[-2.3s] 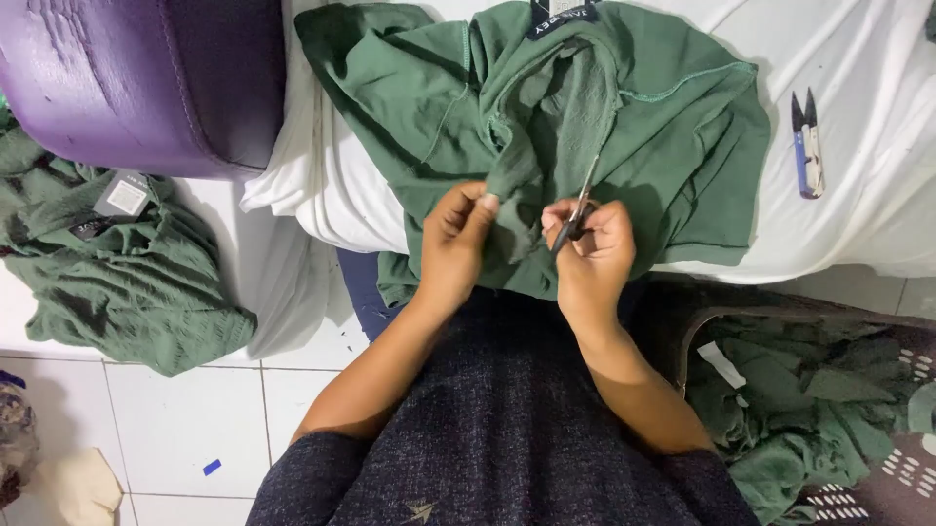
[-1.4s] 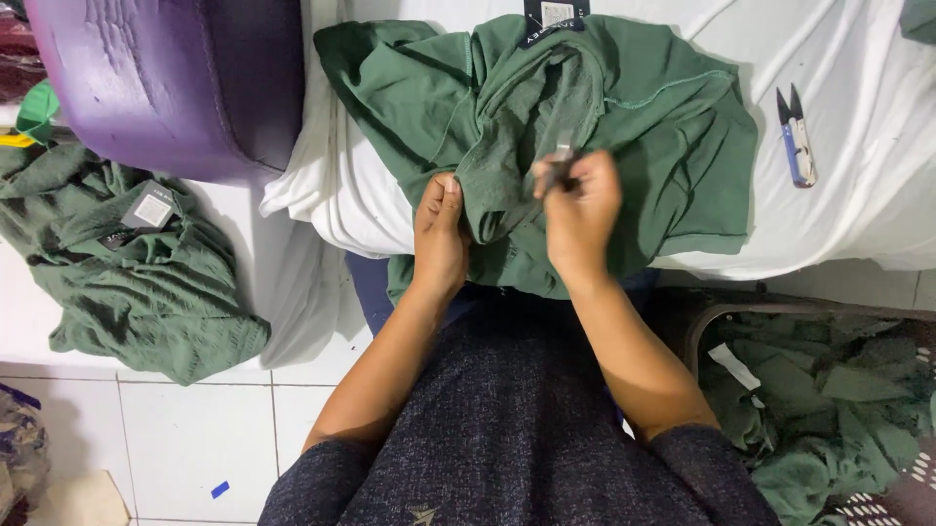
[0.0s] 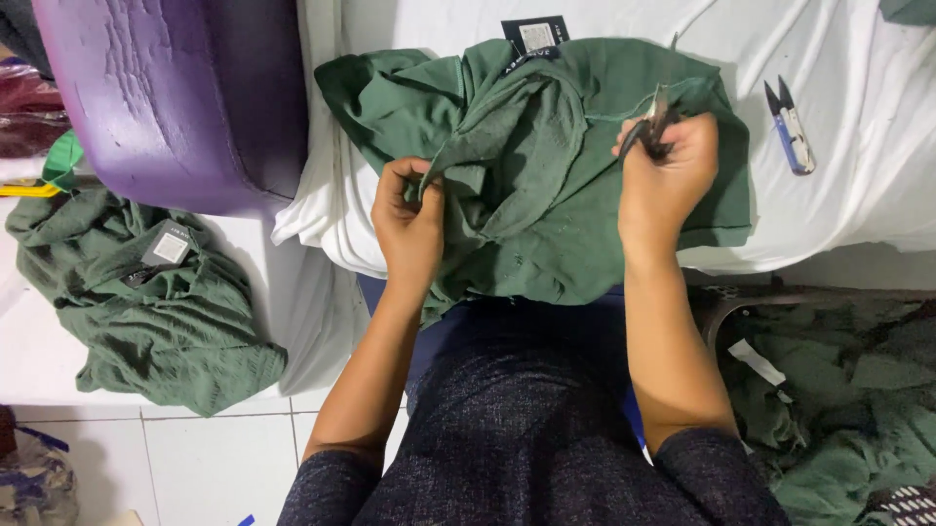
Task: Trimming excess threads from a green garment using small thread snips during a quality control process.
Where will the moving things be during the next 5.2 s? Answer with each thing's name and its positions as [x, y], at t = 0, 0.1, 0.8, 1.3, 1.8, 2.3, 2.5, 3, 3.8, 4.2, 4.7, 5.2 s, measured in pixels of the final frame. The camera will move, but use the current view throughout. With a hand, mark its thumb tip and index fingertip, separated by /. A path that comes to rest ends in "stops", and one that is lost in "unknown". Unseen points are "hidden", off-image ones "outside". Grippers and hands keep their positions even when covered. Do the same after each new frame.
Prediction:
black-handled scissors: [652, 124] [622, 113] [664, 111] [672, 116] [690, 139] [607, 202] [563, 214] [604, 211] [578, 176] [538, 196] [551, 180] [480, 192]
left hand: [433, 180]/[430, 171] [438, 182]/[436, 174] [496, 208]/[439, 159] [385, 149]/[388, 153] [384, 151]/[384, 156] [414, 231]/[409, 233] [421, 222]/[427, 192] [412, 234]/[412, 203] [459, 215]/[454, 226] [456, 216]/[452, 231] [436, 196]/[410, 179] [440, 203]/[434, 198]
right hand: [635, 134]/[663, 145] [596, 122]/[632, 137] [626, 135]/[648, 141] [630, 142]/[649, 150] [646, 142]/[678, 148] [584, 198]/[624, 209] [572, 219]/[591, 221] [583, 205]/[618, 219] [562, 182]/[587, 191] [547, 205]/[562, 204] [557, 197]/[569, 199] [462, 199]/[502, 205]

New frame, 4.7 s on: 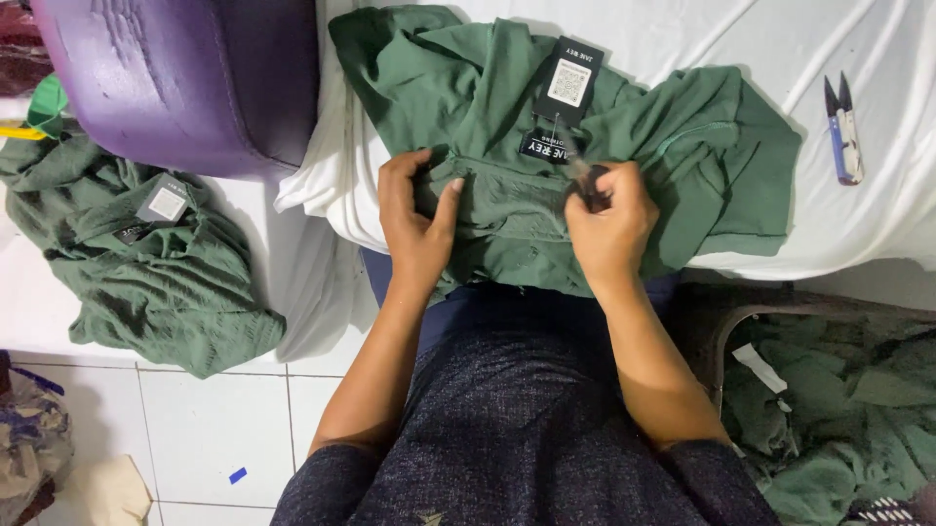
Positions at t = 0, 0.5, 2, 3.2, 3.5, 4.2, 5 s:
black-handled scissors: [581, 171] [506, 181] [514, 204] [509, 221] [516, 215] [611, 190] [605, 225]
left hand: [456, 179]/[430, 159] [459, 186]/[454, 181] [468, 183]/[463, 173] [478, 187]/[472, 178] [478, 188]/[472, 177] [514, 232]/[490, 190] [513, 213]/[516, 200]
right hand: [584, 190]/[599, 194] [485, 186]/[529, 198] [504, 228]/[548, 227] [511, 253]/[540, 244] [510, 238]/[545, 245] [567, 201]/[597, 213] [574, 211]/[619, 228]

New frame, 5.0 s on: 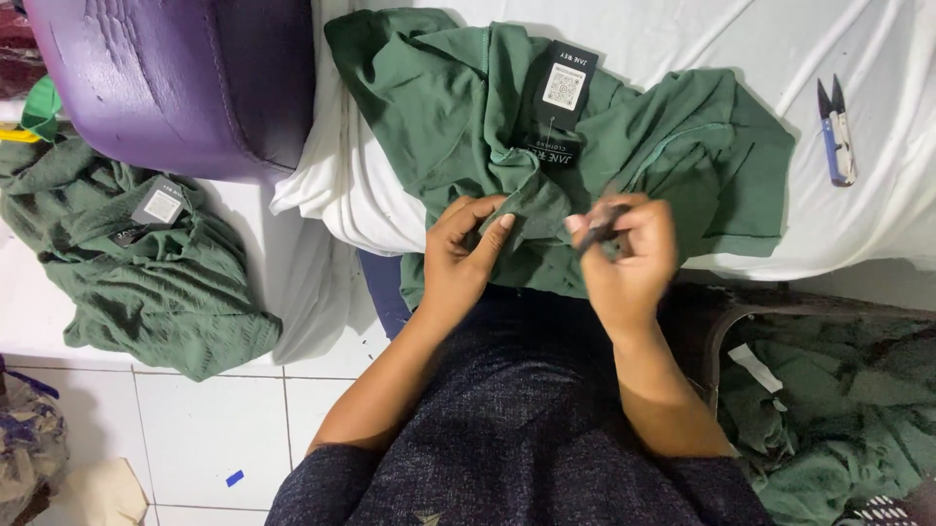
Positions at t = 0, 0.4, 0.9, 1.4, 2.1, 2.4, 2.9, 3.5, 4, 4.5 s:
black-handled scissors: [603, 226] [549, 228] [558, 225] [533, 242] [567, 227] [537, 238] [535, 241] [561, 194] [633, 175] [573, 187]
left hand: [510, 215]/[513, 201] [503, 208]/[510, 189] [501, 210]/[503, 190] [487, 211]/[495, 198] [500, 218]/[490, 188] [502, 224]/[491, 189] [502, 225]/[492, 191] [498, 209]/[490, 185] [475, 197]/[471, 181] [484, 195]/[476, 181]
right hand: [571, 212]/[616, 229] [551, 248]/[582, 236] [561, 238]/[585, 240] [541, 267]/[574, 257] [544, 241]/[584, 250] [537, 257]/[575, 255] [547, 248]/[574, 255] [535, 203]/[580, 215] [593, 170]/[616, 187] [548, 191]/[586, 204]

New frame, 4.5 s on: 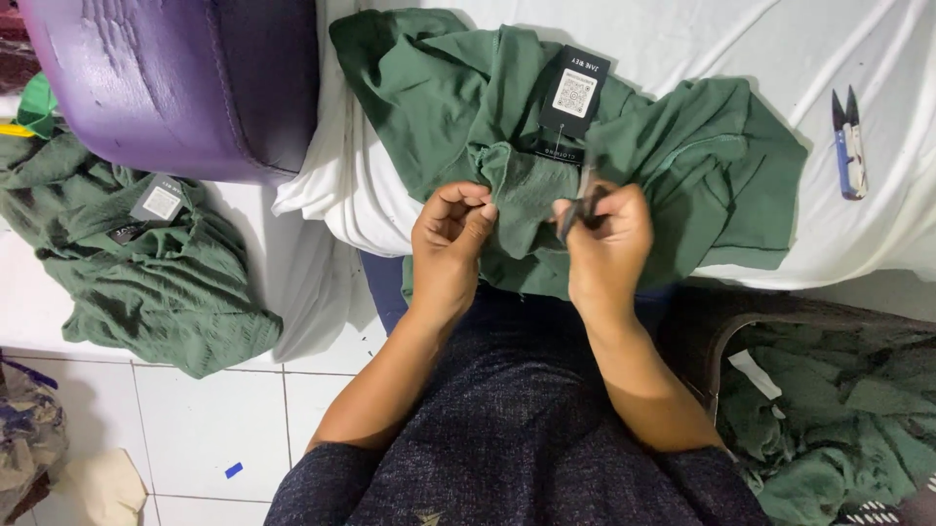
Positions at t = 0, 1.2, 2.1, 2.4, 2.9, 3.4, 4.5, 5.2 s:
green shirt with black hang tag: [562, 158] [569, 160] [564, 176] [571, 184] [569, 196] [573, 202] [571, 192] [584, 190]
black-handled scissors: [582, 199] [643, 179] [542, 272] [698, 212] [643, 230] [596, 241] [615, 218] [599, 244]
left hand: [492, 205]/[484, 191] [475, 195]/[470, 172] [384, 226]/[382, 225] [453, 236]/[440, 201] [381, 185]/[379, 185] [487, 261]/[513, 252] [569, 233]/[563, 191] [571, 226]/[557, 222]
right hand: [557, 201]/[596, 217] [595, 191]/[626, 204] [511, 284]/[554, 281] [657, 211]/[666, 223] [621, 227]/[659, 244] [577, 249]/[621, 258] [587, 230]/[625, 235] [595, 231]/[623, 265]

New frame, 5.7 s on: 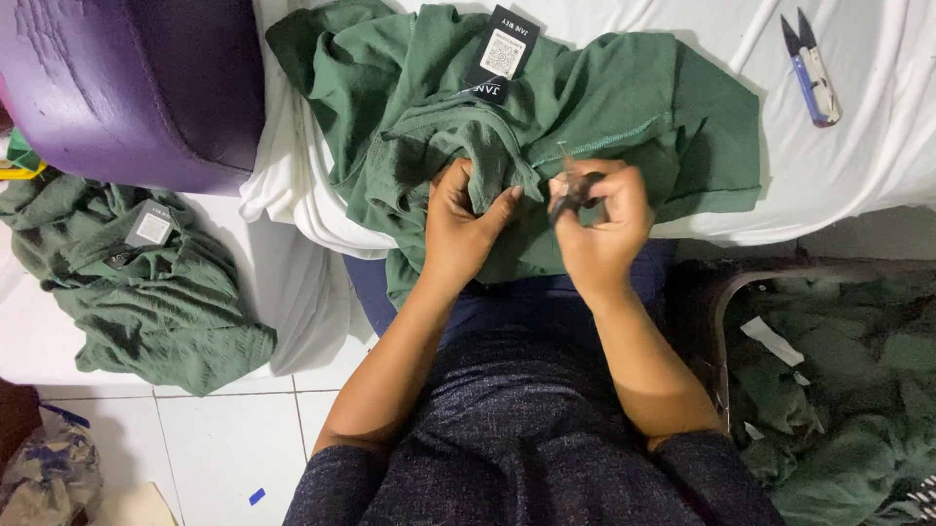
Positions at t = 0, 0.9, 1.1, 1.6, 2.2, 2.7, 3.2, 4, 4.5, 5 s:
black-handled scissors: [572, 187] [591, 195] [564, 218] [561, 215] [581, 224] [574, 206] [629, 176] [611, 186] [588, 192] [554, 202]
left hand: [513, 186]/[496, 188] [508, 182]/[470, 131] [514, 182]/[479, 135] [520, 189]/[488, 144] [517, 189]/[486, 148] [521, 197]/[496, 160] [509, 195]/[495, 169] [512, 197]/[497, 176] stops
right hand: [559, 181]/[581, 198] [560, 196]/[597, 210] [548, 233]/[598, 234] [566, 233]/[597, 236] [565, 233]/[602, 247] [544, 208]/[598, 215] [595, 179]/[620, 200] [585, 183]/[611, 202] [559, 188]/[588, 202] [538, 190]/[572, 209]

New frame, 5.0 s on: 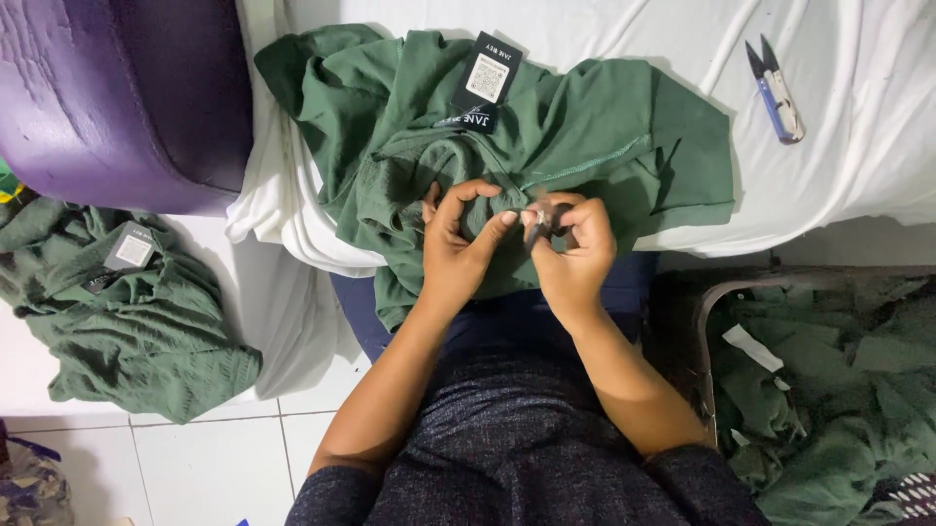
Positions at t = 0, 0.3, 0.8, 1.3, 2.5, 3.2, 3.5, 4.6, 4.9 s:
black-handled scissors: [541, 219] [595, 221] [563, 222] [551, 215] [574, 220] [618, 180] [612, 161] [556, 212] [543, 224]
left hand: [510, 213]/[493, 194] [513, 206]/[492, 195] [508, 184]/[472, 192] [511, 190]/[473, 199] [505, 198]/[470, 206] [465, 198]/[455, 188] [444, 189]/[451, 189] [453, 176]/[415, 123] [441, 166]/[404, 117]
right hand: [526, 208]/[559, 225] [562, 223]/[595, 229] [543, 242]/[591, 239] [545, 234]/[583, 232] [552, 221]/[593, 236] [605, 167]/[634, 187] [597, 156]/[620, 174] [547, 204]/[570, 223] [523, 220]/[556, 233]

